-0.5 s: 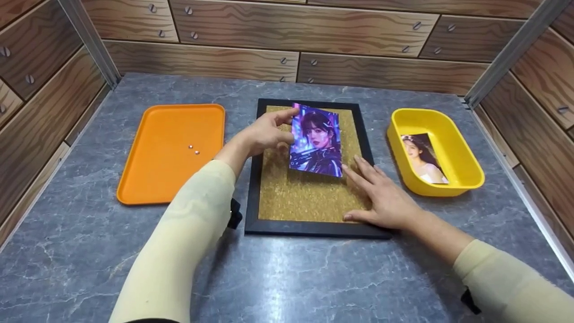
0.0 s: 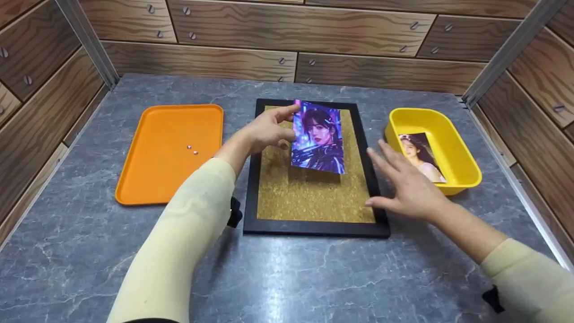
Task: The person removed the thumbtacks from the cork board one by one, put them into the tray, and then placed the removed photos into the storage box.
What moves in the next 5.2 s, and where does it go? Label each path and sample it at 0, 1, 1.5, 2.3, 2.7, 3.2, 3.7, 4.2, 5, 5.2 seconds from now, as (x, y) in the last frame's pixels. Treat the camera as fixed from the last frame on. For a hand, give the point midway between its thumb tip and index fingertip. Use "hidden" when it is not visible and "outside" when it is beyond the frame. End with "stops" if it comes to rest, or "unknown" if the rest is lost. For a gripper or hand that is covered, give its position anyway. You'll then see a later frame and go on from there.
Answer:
purple portrait photo: (317, 138) (344, 129) (364, 126) (385, 128) (398, 131) (407, 135) (415, 137) (418, 140) (424, 146) (423, 148)
left hand: (306, 128) (331, 121) (347, 120) (367, 122) (378, 124) (387, 128) (396, 130) (399, 133) (405, 139) (407, 141)
right hand: (373, 181) (445, 157) (457, 162) (460, 166) stops

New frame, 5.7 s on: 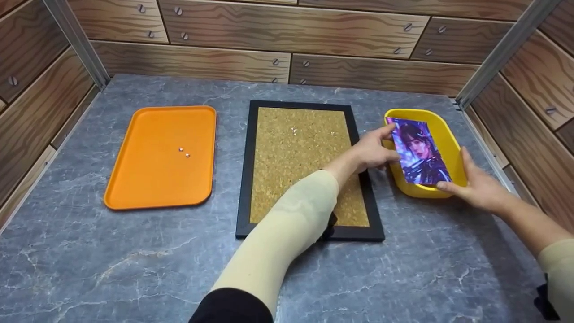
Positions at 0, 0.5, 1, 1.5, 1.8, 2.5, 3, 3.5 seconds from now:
left hand: (403, 146) (407, 148) (413, 151) (416, 153) (418, 153) stops

